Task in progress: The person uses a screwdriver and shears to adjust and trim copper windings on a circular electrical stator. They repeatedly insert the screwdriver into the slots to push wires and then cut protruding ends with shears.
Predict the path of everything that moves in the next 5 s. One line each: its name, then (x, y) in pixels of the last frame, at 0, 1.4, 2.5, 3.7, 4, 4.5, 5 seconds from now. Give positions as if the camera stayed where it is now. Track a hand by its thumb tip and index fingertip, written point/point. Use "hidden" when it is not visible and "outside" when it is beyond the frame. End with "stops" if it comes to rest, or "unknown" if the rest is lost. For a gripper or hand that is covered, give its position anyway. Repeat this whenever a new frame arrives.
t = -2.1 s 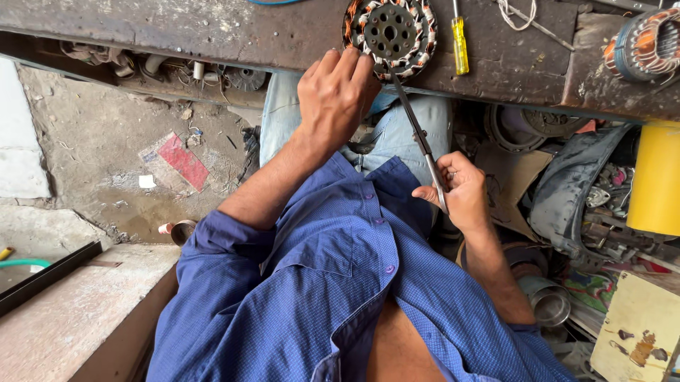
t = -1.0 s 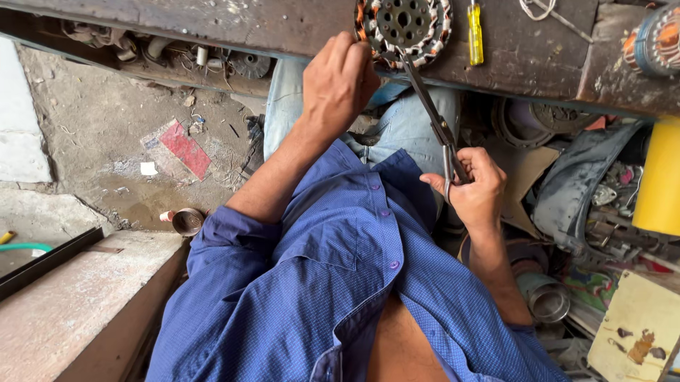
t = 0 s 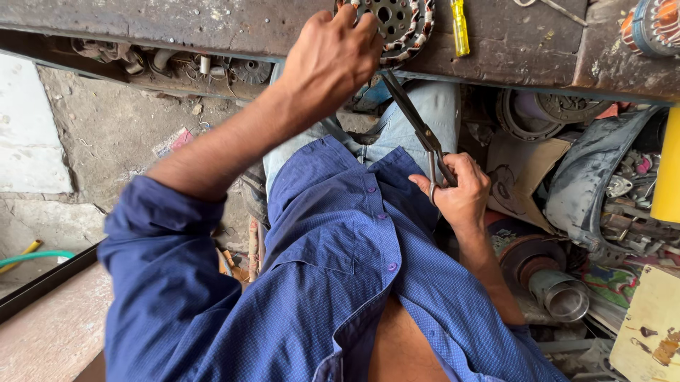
large metal shears: (426, 135) (411, 146) (407, 152) (427, 146) (418, 147) (418, 147) (425, 124)
flat round copper-wound stator: (386, 16) (381, 20) (385, 17) (377, 12) (378, 27) stops
left hand: (364, 48)/(357, 44) (347, 63)/(344, 49) (349, 55)/(345, 47) (345, 59)/(345, 47) (347, 50)/(340, 42) (348, 74)/(351, 59) (350, 48)/(345, 41)
right hand: (409, 177)/(444, 165) (401, 182)/(430, 171) (398, 183)/(423, 176) (408, 190)/(439, 166) (403, 191)/(436, 169) (401, 187)/(433, 168) (406, 170)/(447, 152)

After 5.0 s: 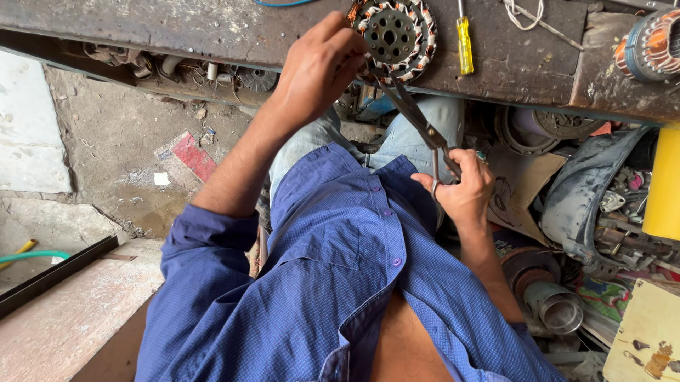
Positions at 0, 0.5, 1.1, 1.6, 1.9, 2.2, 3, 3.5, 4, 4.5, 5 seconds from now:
large metal shears: (430, 134) (436, 140) (421, 155) (418, 157) (421, 155) (420, 155) (421, 154) (422, 155) (421, 155) (422, 156) (416, 159)
flat round copper-wound stator: (389, 37) (394, 36) (390, 35) (394, 26) (395, 28) (399, 26) (395, 29) (395, 25) (401, 29) stops
left hand: (362, 59)/(357, 52) (366, 76)/(364, 70) (357, 73)/(352, 72) (369, 75)/(367, 50) (364, 76)/(362, 54) (365, 67)/(368, 58) (365, 67)/(360, 68) (365, 65)/(363, 58) (367, 68)/(365, 50) (367, 58)/(370, 41) (374, 59)/(367, 60)
right hand: (411, 177)/(451, 160) (415, 178)/(452, 166) (409, 187)/(440, 174) (407, 188)/(434, 176) (407, 186)/(434, 175) (408, 186)/(433, 175) (409, 186)/(435, 176) (409, 186)/(435, 176) (410, 185)/(435, 177) (411, 186)/(435, 179) (406, 186)/(429, 178)

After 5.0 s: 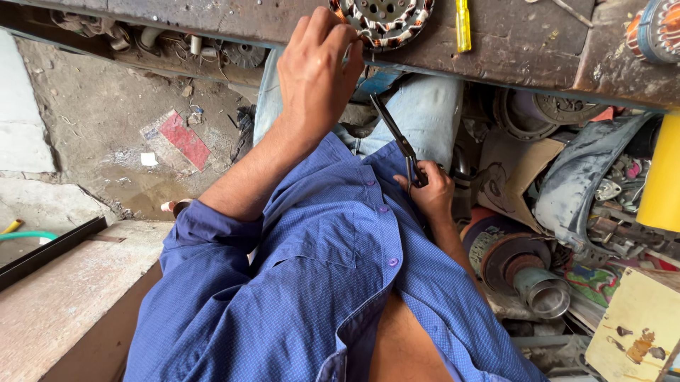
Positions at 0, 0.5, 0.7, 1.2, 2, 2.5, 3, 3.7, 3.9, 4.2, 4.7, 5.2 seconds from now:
flat round copper-wound stator: (382, 4) (389, 9) (389, 10) (386, 5) (382, 7) outside outside outside outside outside outside outside
left hand: (355, 37)/(347, 38) (351, 47)/(352, 19) (350, 54)/(349, 33) (345, 55)/(336, 51) (344, 53)/(343, 47) (358, 57)/(351, 51) (350, 39)/(345, 31) unknown

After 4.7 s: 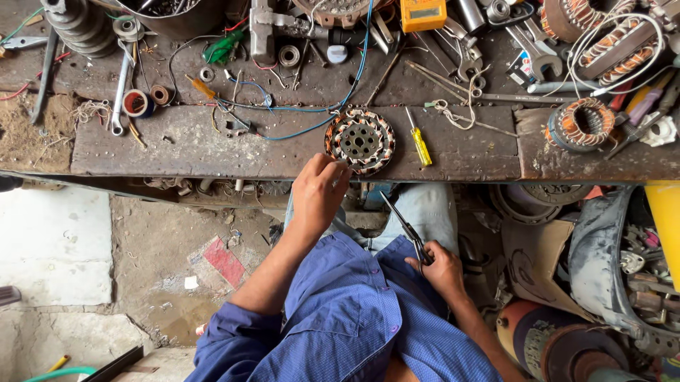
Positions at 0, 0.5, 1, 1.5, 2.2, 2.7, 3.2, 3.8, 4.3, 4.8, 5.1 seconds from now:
large metal shears: (410, 231) (408, 231) (410, 236) (405, 230) (405, 233) (406, 232) (411, 244) (513, 153) (446, 70) (431, 107) (416, 105)
left hand: (346, 173)/(342, 168) (342, 177)/(337, 175) (316, 154)/(292, 123) (349, 178)/(346, 174) (341, 177)/(336, 173) (346, 178)/(341, 174) (340, 175)/(337, 174) (347, 179)/(345, 173) (348, 179)/(338, 168) (350, 173)/(344, 161) (351, 182)/(345, 168)
right hand: (406, 260)/(426, 253) (405, 260)/(425, 252) (407, 264)/(427, 257) (404, 260)/(421, 252) (403, 261)/(422, 253) (403, 260)/(422, 252) (415, 275)/(430, 267) (508, 217)/(514, 188) (458, 141)/(464, 105) (469, 135)/(465, 102) (456, 130)/(449, 102)

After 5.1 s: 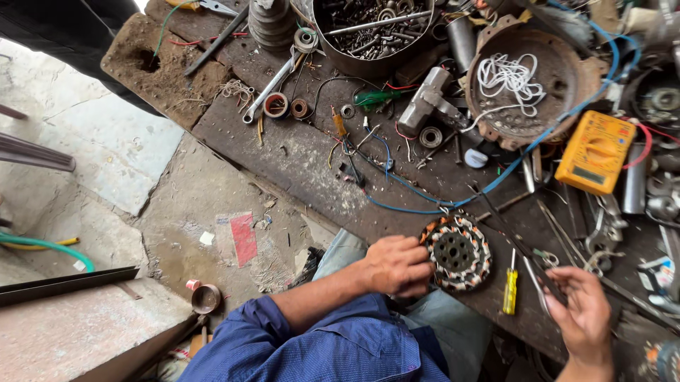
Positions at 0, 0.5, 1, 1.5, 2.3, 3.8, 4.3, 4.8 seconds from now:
large metal shears: (523, 249) (512, 237) (509, 237) (510, 236) (514, 236) (512, 236) (511, 240) (513, 243)
left hand: (425, 284)/(428, 270) (415, 272)/(410, 266) (416, 269)/(413, 261) (418, 270)/(414, 262) (422, 272)/(417, 264) (422, 274)/(425, 264) (419, 286)/(420, 270) (420, 282)/(421, 270)
right hand: (550, 301)/(560, 270) (532, 284)/(546, 280) (527, 282)/(541, 282) (528, 273)/(544, 275) (532, 272)/(547, 275) (529, 277)/(544, 281) (524, 280)/(541, 283) (503, 285)/(516, 289)

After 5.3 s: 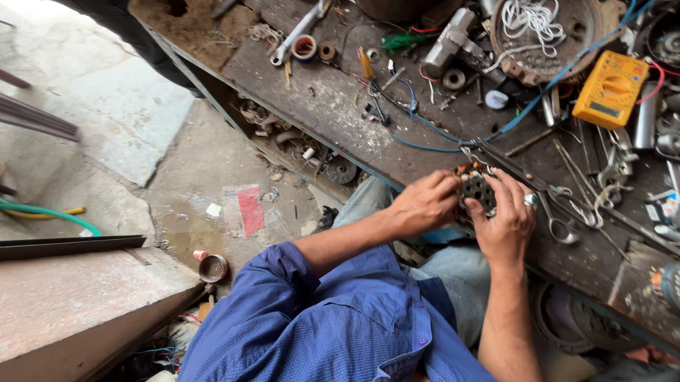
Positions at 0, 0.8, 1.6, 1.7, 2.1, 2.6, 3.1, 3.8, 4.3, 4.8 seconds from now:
large metal shears: (530, 178) (530, 178) (530, 178) (530, 178) (530, 178) (530, 178) (541, 183) (533, 193) stops
flat round copper-wound stator: (477, 197) (498, 193) (499, 195) (499, 196) (498, 198) (498, 195) (500, 195) (497, 194) (494, 190) (493, 190)
left hand: (452, 213)/(457, 195) (456, 199)/(460, 191) (462, 199)/(469, 192) (460, 205)/(465, 198) (461, 206)/(465, 200) (460, 204)/(464, 196) (455, 200)/(455, 193) (461, 204)/(463, 195) (463, 195)/(462, 187) (461, 192)/(459, 189)
right hand: (464, 199)/(487, 178) (515, 200)/(521, 191) (522, 199)/(532, 200) (520, 196)/(531, 198) (511, 195)/(526, 196) (521, 197)/(532, 199) (558, 220)/(568, 219) (557, 246)/(569, 232) (543, 244)/(554, 235) (545, 242)/(562, 238)

